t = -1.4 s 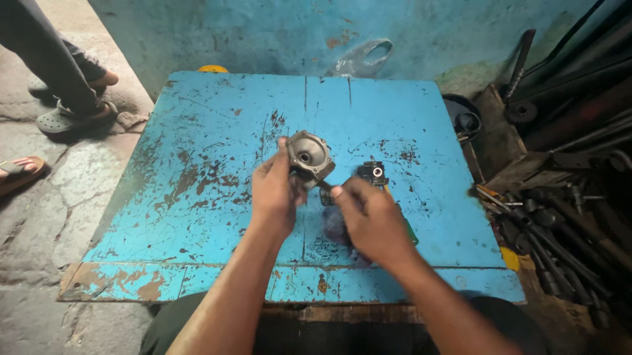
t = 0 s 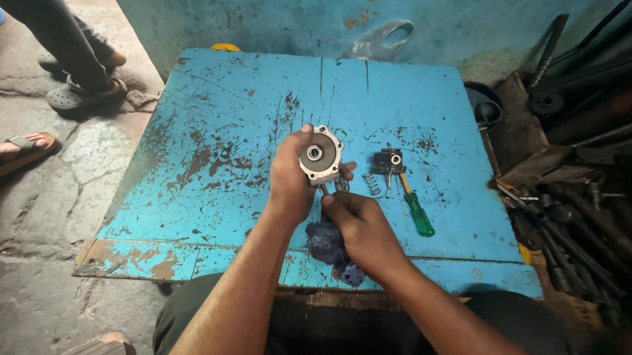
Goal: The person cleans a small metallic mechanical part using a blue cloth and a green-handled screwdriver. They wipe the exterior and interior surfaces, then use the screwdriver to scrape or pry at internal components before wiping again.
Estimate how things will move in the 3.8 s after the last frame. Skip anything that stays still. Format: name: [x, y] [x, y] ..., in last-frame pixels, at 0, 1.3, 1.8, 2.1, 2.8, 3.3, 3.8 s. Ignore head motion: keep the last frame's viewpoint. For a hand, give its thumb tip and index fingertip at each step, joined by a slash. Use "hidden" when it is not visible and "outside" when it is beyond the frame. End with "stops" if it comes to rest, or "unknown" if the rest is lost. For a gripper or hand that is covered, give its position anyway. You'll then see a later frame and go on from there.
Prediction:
round metal pump housing: [320, 158] [321, 157] [329, 163] [331, 163] [333, 164] [333, 163] [339, 158]
blue cloth: [330, 248] [339, 249] [340, 255] [342, 254] [332, 257] [333, 256] [344, 251]
left hand: [304, 128]/[328, 143] [270, 132]/[332, 149] [280, 134]/[337, 148] [284, 137]/[335, 146] [287, 136]/[340, 153] [289, 135]/[339, 150] [290, 131]/[348, 136]
right hand: [326, 200]/[325, 223] [339, 185]/[320, 209] [342, 186]/[327, 191] [339, 185]/[328, 197] [342, 183]/[323, 190] [342, 184]/[327, 180] [359, 174]/[339, 192]

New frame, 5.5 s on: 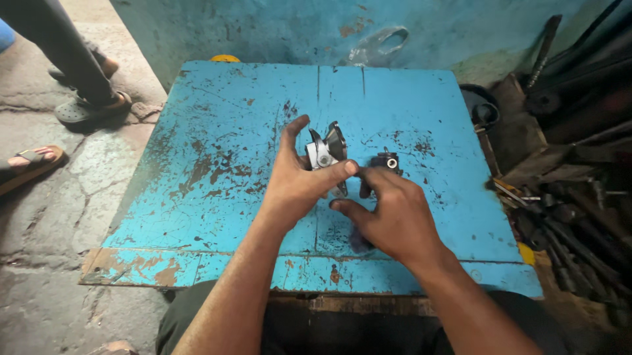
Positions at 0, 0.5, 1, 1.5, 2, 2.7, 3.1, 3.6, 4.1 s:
round metal pump housing: [327, 150] [334, 162] [335, 164] [335, 170] [334, 172] [325, 159] [335, 163] [344, 176] [343, 174]
blue cloth: [360, 242] [356, 217] [359, 217] [358, 219] [358, 219] [367, 214] [406, 194] [374, 187] [358, 188]
left hand: [350, 166]/[305, 120] [353, 179]/[338, 126] [348, 183]/[320, 115] [345, 186]/[321, 120] [341, 189]/[321, 121] [340, 170]/[315, 124] [301, 138]/[345, 153] [325, 147]/[365, 167] [323, 149]/[355, 162]
right hand: [335, 208]/[357, 177] [327, 218]/[344, 184] [336, 221]/[344, 190] [329, 231]/[343, 194] [329, 233]/[341, 198] [332, 229]/[342, 165] [462, 139]/[422, 148] [368, 188]/[371, 168] [351, 195]/[350, 180]

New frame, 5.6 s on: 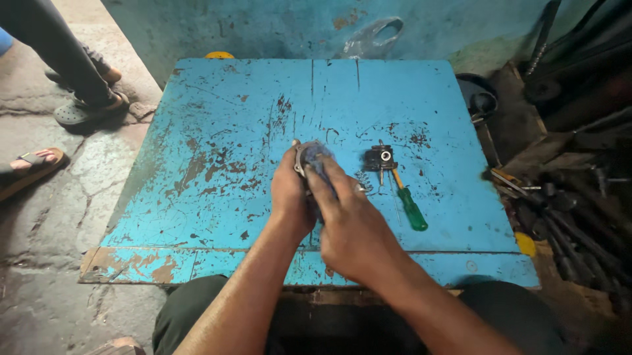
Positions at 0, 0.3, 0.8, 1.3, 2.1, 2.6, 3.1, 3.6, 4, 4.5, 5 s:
round metal pump housing: [305, 163] [329, 178] [298, 160] [328, 177] [337, 184] [326, 187] [327, 176] [338, 189] [333, 182] [328, 177] [310, 164]
blue cloth: [316, 162] [355, 197] [376, 185] [353, 170] [378, 166] [369, 189] [374, 173] [376, 181] [379, 184] [369, 187] [371, 184]
left hand: [291, 146]/[317, 148] [323, 152]/[344, 161] [278, 140]/[307, 144] [314, 147]/[343, 164] [323, 152]/[355, 178] [314, 149]/[343, 176] [311, 145]/[337, 162] [327, 157]/[347, 182] [318, 152]/[341, 167] [307, 150]/[335, 164] [288, 139]/[318, 151]
right hand: [330, 217]/[311, 163] [350, 202]/[344, 168] [371, 172]/[361, 157] [346, 182]/[353, 142] [364, 173]/[358, 152] [354, 180]/[354, 172] [358, 171]/[357, 158] [356, 168]/[362, 162] [357, 171]/[360, 167] [349, 172]/[352, 170] [360, 175]/[363, 157]

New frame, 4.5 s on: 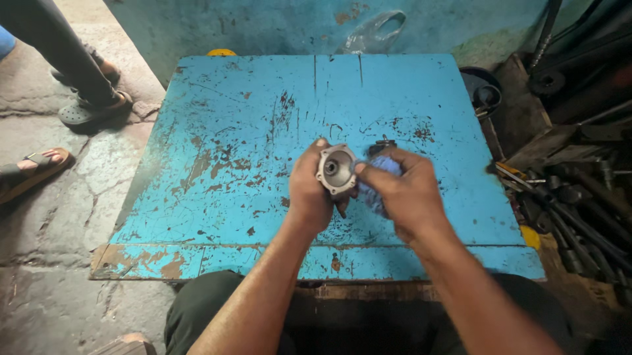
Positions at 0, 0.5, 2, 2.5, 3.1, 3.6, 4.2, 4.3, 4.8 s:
round metal pump housing: [338, 171] [320, 158] [327, 166] [304, 159] [319, 172] [314, 176] [311, 175] [315, 176] [326, 176]
blue cloth: [379, 180] [382, 177] [361, 184] [371, 182] [357, 184] [341, 198] [336, 198] [351, 181] [390, 164]
left hand: [317, 144]/[344, 158] [298, 133]/[328, 145] [304, 144]/[330, 153] [280, 142]/[314, 145] [290, 148]/[319, 155] [290, 157]/[313, 161] [288, 156]/[317, 159] [287, 154]/[309, 157] [310, 147]/[339, 160]
right hand: [359, 166]/[362, 164] [371, 169]/[373, 150] [343, 177]/[343, 165] [351, 169]/[352, 162] [340, 178]/[342, 166] [327, 190]/[329, 177] [322, 181]/[325, 169] [333, 176]/[334, 170] [376, 153]/[374, 152]

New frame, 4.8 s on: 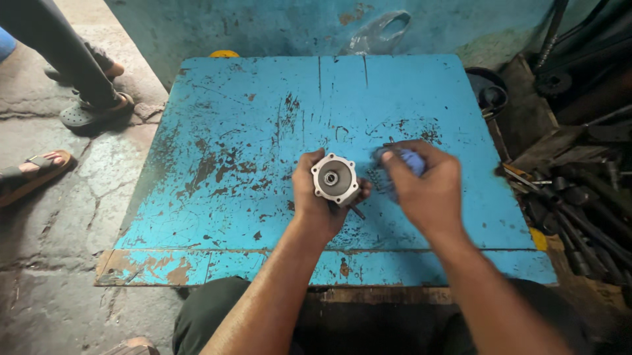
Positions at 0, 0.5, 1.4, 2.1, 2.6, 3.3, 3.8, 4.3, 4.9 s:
round metal pump housing: [335, 180] [338, 182] [353, 169] [348, 158] [363, 156] [341, 161] [333, 191] [341, 203] [336, 198]
blue cloth: [402, 169] [395, 176] [395, 178] [385, 197] [402, 194] [359, 252] [389, 190] [385, 190] [384, 191]
left hand: [319, 151]/[348, 164] [322, 150]/[353, 166] [330, 147]/[352, 148] [310, 138]/[344, 147] [368, 188]/[363, 127] [302, 152]/[319, 129] [308, 135]/[336, 154] [332, 159]/[342, 161] [325, 160]/[336, 159]
right hand: [387, 157]/[385, 156] [380, 166]/[381, 158] [379, 161]/[377, 155] [382, 166]/[374, 169] [400, 163]/[388, 165] [336, 228]/[329, 234] [367, 184]/[366, 176] [360, 187]/[362, 177] [360, 190]/[366, 181]

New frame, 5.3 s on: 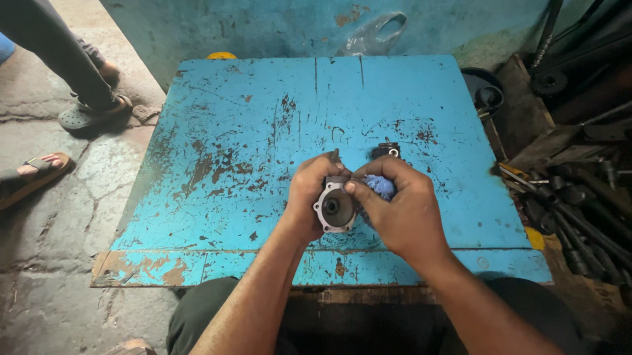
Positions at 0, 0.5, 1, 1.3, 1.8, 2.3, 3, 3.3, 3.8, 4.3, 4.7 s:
round metal pump housing: [337, 205] [337, 203] [339, 207] [327, 193] [340, 205] [339, 206] [327, 198] [323, 193] [322, 193] [316, 190] [325, 194]
blue cloth: [377, 187] [374, 189] [372, 193] [367, 197] [372, 193] [372, 191] [383, 188] [373, 195] [368, 193] [359, 197] [370, 191]
left hand: [332, 164]/[341, 169] [325, 163]/[337, 165] [331, 164]/[338, 172] [311, 158]/[327, 164] [330, 166]/[341, 168] [330, 165]/[340, 172] [309, 160]/[317, 163] [299, 157]/[317, 161] [298, 160]/[308, 160] [290, 160]/[296, 158] [301, 163]/[311, 162]
right hand: [349, 186]/[357, 179] [344, 189]/[347, 179] [361, 187]/[353, 170] [367, 199]/[348, 180] [365, 192]/[352, 176] [364, 189]/[357, 174] [365, 174]/[362, 168] [349, 188]/[351, 180] [344, 187]/[348, 180] [340, 195]/[342, 187] [349, 183]/[352, 176]

